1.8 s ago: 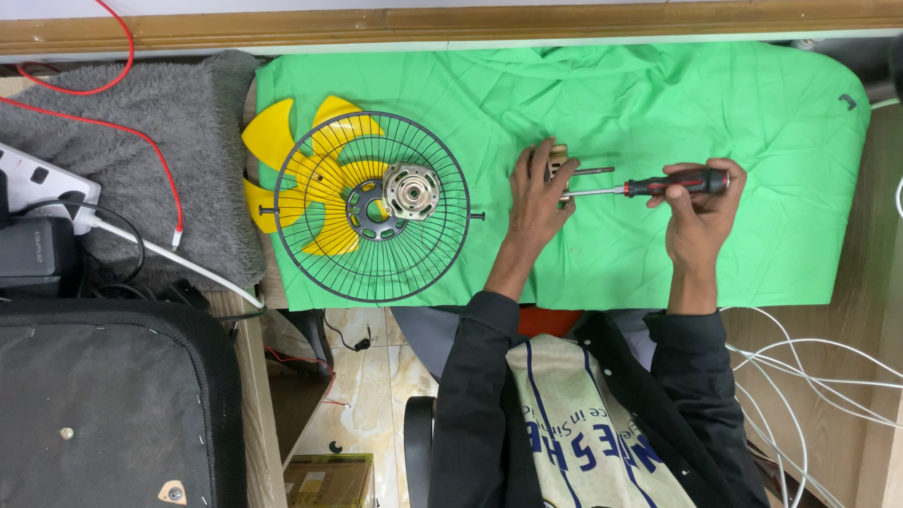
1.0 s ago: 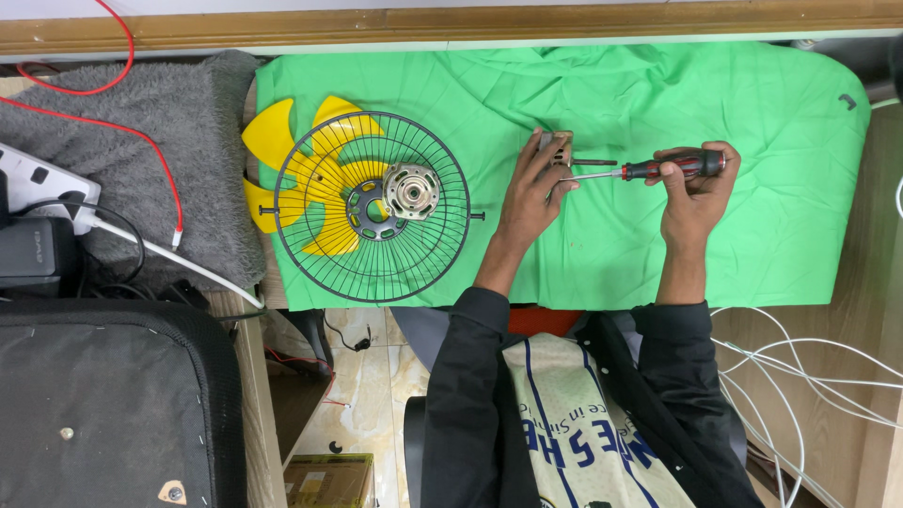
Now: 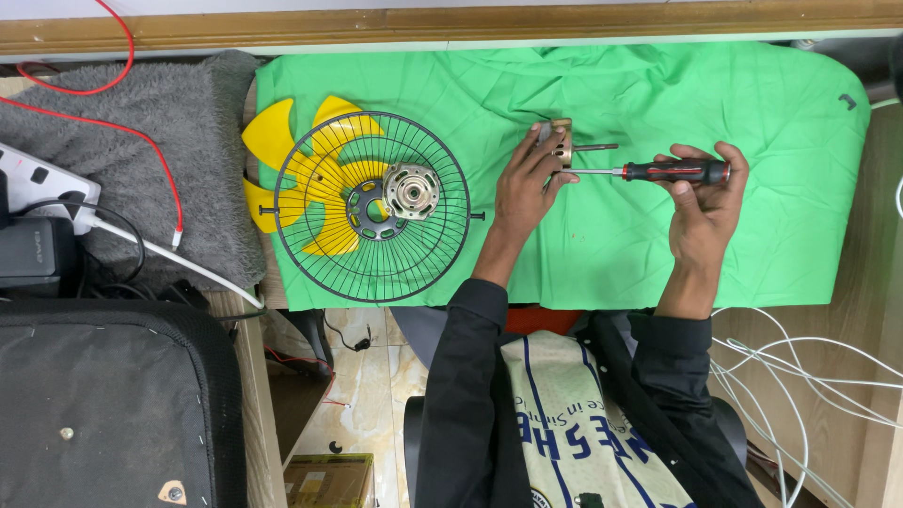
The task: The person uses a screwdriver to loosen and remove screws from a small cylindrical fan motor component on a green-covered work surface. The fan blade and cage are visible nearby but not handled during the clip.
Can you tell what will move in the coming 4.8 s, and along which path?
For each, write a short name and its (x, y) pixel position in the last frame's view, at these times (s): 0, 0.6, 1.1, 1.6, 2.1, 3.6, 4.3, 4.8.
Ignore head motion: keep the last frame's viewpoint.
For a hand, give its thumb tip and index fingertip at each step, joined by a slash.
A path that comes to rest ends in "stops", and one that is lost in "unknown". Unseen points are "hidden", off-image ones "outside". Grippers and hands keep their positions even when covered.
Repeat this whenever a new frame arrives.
red and black screwdriver: (646, 172) (657, 156) (655, 147) (650, 148) (649, 151) (644, 168) stops
small cylindrical fan motor with shaft: (556, 148) (556, 148) (554, 149) (554, 150) (554, 150) (550, 169) stops
left hand: (574, 177)/(555, 172) (569, 159)/(564, 149) (569, 159)/(561, 150) (562, 161)/(562, 147) (566, 157)/(561, 146) (553, 176)/(556, 165) (564, 176)/(559, 164) (567, 174)/(560, 162)
right hand: (675, 179)/(720, 144) (691, 161)/(734, 135) (684, 151)/(729, 117) (681, 159)/(717, 121) (678, 160)/(726, 118) (690, 178)/(721, 140) (679, 164)/(714, 147) (678, 166)/(716, 140)

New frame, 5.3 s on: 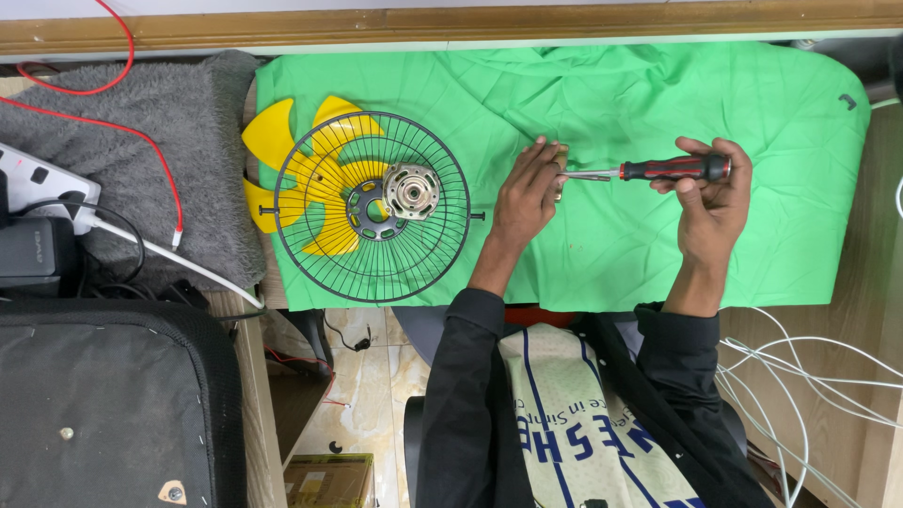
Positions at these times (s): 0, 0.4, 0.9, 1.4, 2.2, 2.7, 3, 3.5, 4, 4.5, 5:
left hand: (563, 174)/(558, 167) (559, 173)/(556, 170) (553, 176)/(557, 161) (551, 174)/(558, 162) (573, 188)/(569, 151) (579, 186)/(571, 156) (575, 177)/(572, 168) (576, 172)/(571, 165) (572, 174)/(569, 168) stops

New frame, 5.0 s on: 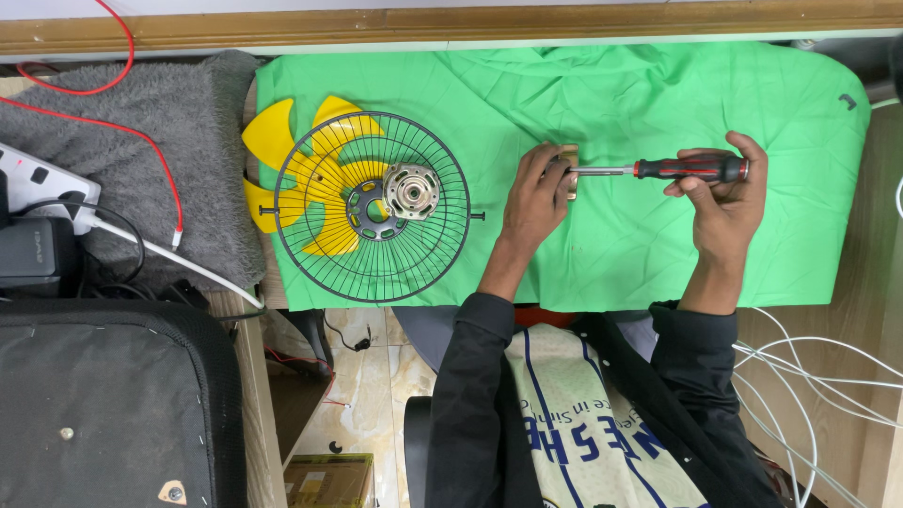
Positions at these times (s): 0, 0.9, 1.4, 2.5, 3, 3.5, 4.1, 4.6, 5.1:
right hand: (685, 176)/(728, 143) (698, 167)/(726, 149) (691, 167)/(722, 146) (686, 185)/(726, 147) (679, 175)/(726, 143) (661, 176)/(692, 161) (659, 181)/(701, 153) (678, 181)/(725, 146) (690, 175)/(727, 135)

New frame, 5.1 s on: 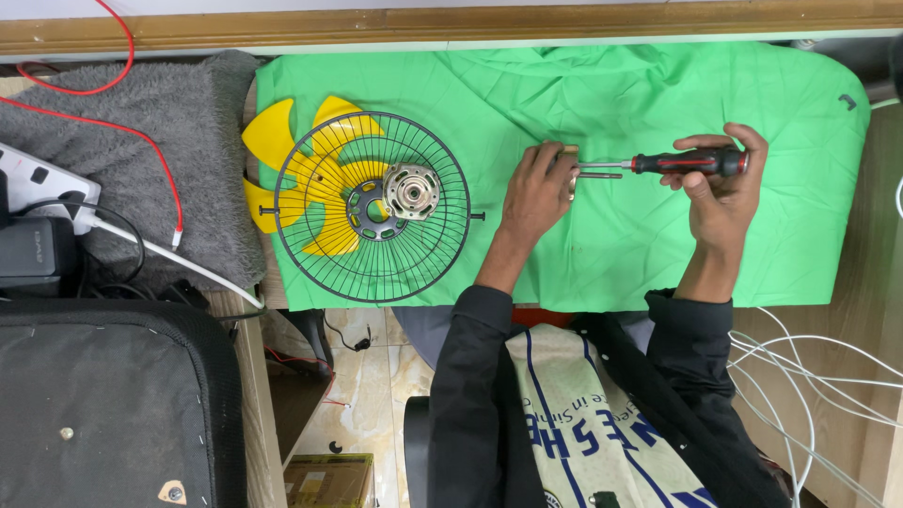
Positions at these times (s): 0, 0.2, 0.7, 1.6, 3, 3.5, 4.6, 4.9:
red and black screwdriver: (659, 164) (659, 151) (659, 145) (657, 146) (634, 143) (639, 144) stops
small cylindrical fan motor with shaft: (562, 172) (562, 172) (562, 173) (560, 170) (545, 165) (544, 165) stops
left hand: (572, 173)/(571, 158) (573, 167)/(575, 155) (570, 171)/(575, 152) (573, 197)/(575, 159) (555, 189)/(557, 147) (557, 184)/(556, 159) (564, 169)/(566, 162) (562, 168)/(563, 161)
right hand: (690, 175)/(727, 136) (683, 150)/(722, 126) (689, 153)/(719, 118) (693, 144)/(714, 124) (672, 155)/(680, 118) (677, 137)/(688, 121) (678, 134)/(684, 117) (684, 142)/(684, 113)

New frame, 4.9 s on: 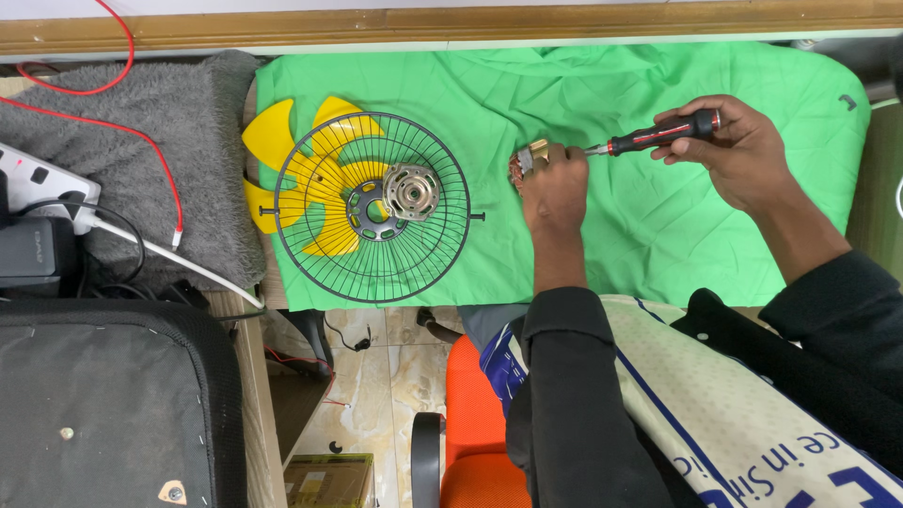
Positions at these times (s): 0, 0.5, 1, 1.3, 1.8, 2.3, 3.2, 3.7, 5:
right hand: (678, 143)/(678, 115) (677, 150)/(682, 119) (679, 154)/(681, 126) (674, 150)/(679, 124) (679, 158)/(679, 139) (680, 141)/(685, 132) (677, 148)/(689, 118) (669, 152)/(688, 121) (660, 145)/(666, 120)

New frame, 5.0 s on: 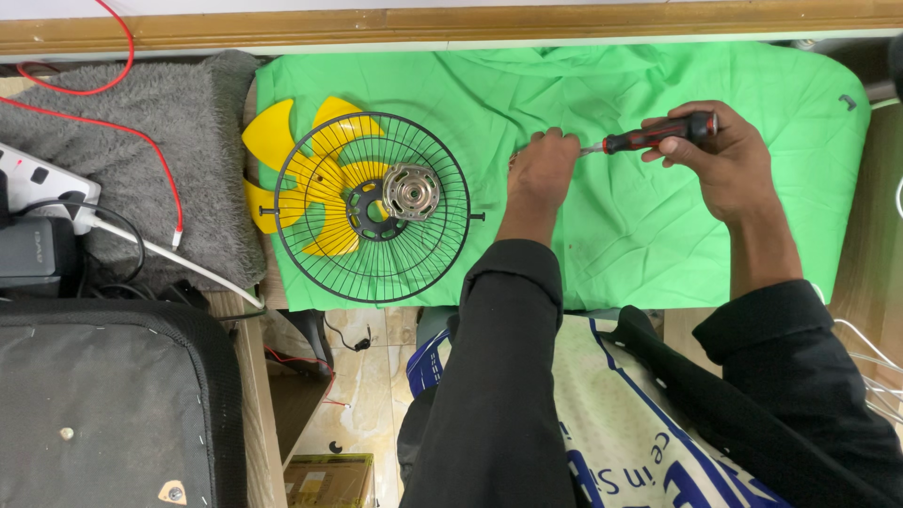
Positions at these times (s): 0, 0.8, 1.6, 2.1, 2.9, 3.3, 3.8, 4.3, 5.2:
red and black screwdriver: (631, 140) (628, 135) (626, 132) (635, 135) (657, 204) (629, 169) (648, 189) (640, 180) (639, 164)
small cylindrical fan motor with shaft: (533, 164) hidden (542, 165) (548, 161) (558, 198) (545, 169) (550, 187) stops
left hand: (560, 164)/(565, 156) (558, 162)/(560, 151) (555, 198)/(555, 149) (558, 185)/(558, 145) (564, 217)/(574, 186) (546, 190)/(557, 150) (553, 200)/(564, 164) (569, 217)/(564, 164) (567, 171)/(559, 167)
right hand: (664, 143)/(671, 118) (665, 137)/(680, 102) (660, 127)/(676, 108) (666, 131)/(692, 99) (688, 205)/(722, 182) (655, 175)/(682, 150) (685, 193)/(708, 177) (676, 180)/(706, 151) (695, 175)/(701, 132)

